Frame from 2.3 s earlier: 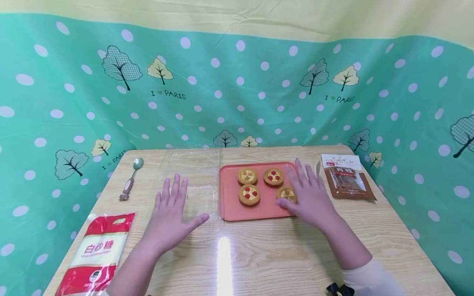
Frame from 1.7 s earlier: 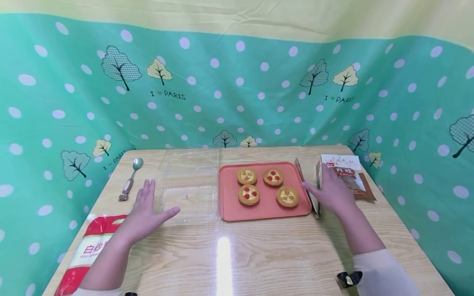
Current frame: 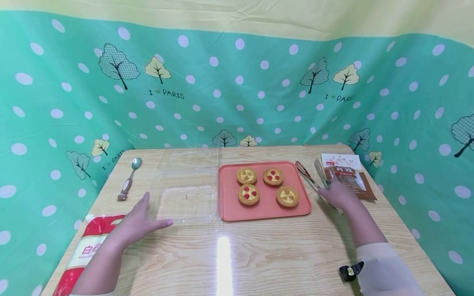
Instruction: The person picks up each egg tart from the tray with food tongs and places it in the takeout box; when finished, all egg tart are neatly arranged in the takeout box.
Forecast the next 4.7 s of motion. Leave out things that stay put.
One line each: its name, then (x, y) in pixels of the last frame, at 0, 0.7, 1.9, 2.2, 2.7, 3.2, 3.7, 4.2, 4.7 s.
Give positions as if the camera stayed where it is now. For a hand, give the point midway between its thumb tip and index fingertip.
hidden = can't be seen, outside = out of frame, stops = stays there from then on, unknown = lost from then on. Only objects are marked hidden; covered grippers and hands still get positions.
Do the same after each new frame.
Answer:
metal food tongs: (317, 182) (320, 169) (319, 197) (317, 201) (315, 204) (311, 204) (307, 203) (307, 201) (304, 194)
egg tart with yellow fruit pieces: (287, 197) (287, 197) (287, 197) (287, 197) (287, 197) (287, 197) (288, 195) (288, 194) (283, 186)
right hand: (326, 185) (329, 177) (327, 204) (326, 209) (325, 212) (319, 214) (314, 212) (315, 209) (312, 203)

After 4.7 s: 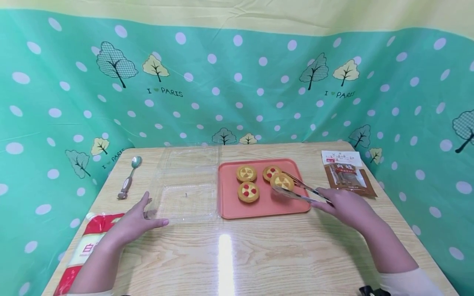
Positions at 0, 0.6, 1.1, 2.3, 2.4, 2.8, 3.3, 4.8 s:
metal food tongs: (301, 190) (282, 180) (256, 173) (199, 178) (196, 179) (193, 185) (192, 189) (188, 190)
egg tart with yellow fruit pieces: (282, 183) (263, 173) (238, 169) (182, 177) (180, 179) (177, 185) (178, 189) (170, 190)
right hand: (312, 200) (293, 189) (268, 180) (212, 186) (209, 188) (203, 191) (202, 195) (199, 199)

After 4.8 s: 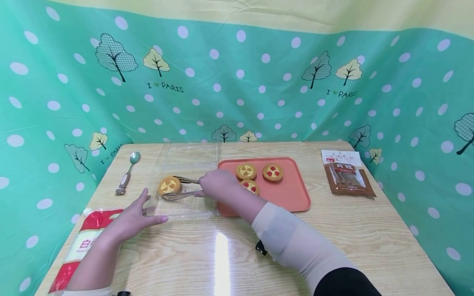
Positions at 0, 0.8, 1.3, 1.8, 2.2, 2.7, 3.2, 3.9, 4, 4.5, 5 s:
metal food tongs: (187, 187) (202, 185) (229, 179) (255, 183) (269, 191) (272, 199) (269, 197) (267, 197) (267, 197) (268, 196) (264, 188)
right hand: (198, 197) (211, 188) (237, 186) (262, 190) (278, 200) (283, 209) (279, 208) (279, 211) (279, 211) (278, 207) (275, 200)

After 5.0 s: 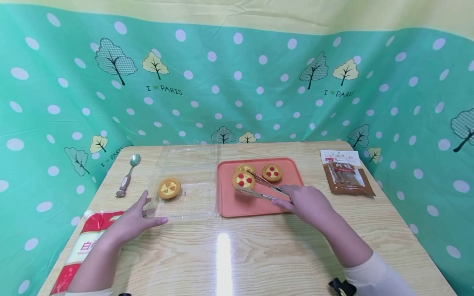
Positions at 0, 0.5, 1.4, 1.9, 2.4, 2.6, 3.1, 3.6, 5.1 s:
metal food tongs: (263, 188) (248, 184) (216, 197) (207, 202) (201, 203) (200, 204) (196, 205) (192, 206) (224, 182)
egg tart with red fruit pieces: (244, 182) (227, 177) (195, 194) (187, 200) (182, 202) (180, 203) (178, 205) stops
right hand: (274, 200) (260, 196) (229, 206) (216, 205) (211, 207) (210, 210) (208, 213) (205, 213) (235, 190)

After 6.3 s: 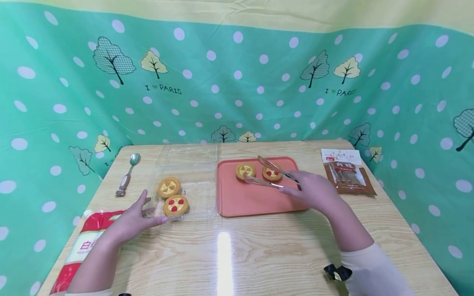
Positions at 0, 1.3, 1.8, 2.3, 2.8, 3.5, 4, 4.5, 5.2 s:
metal food tongs: (273, 175) (292, 182) (289, 180) (287, 179) (288, 178) (282, 173) (265, 173) (247, 174) (224, 181)
egg tart with red fruit pieces: (272, 173) (272, 173) (272, 173) (272, 173) (273, 171) (267, 166) (250, 167) (230, 170) (207, 177)
right hand: (282, 183) (302, 190) (297, 188) (295, 186) (296, 185) (292, 181) (275, 184) (255, 184) (233, 187)

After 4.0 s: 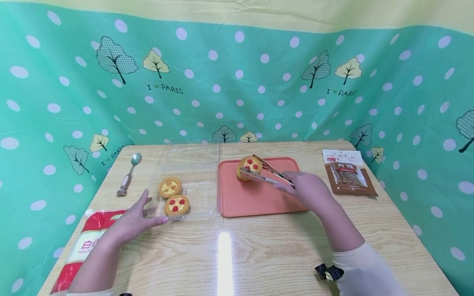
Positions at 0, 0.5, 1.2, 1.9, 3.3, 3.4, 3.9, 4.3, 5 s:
metal food tongs: (267, 173) (249, 174) (225, 181) (214, 186) (210, 188) (210, 188) (211, 187) (220, 181) (250, 168)
egg tart with red fruit pieces: (251, 166) (232, 169) (208, 176) (198, 182) (194, 188) stops
right hand: (276, 184) (256, 184) (234, 187) (222, 193) (220, 195) (219, 194) (219, 193) (229, 190) (258, 174)

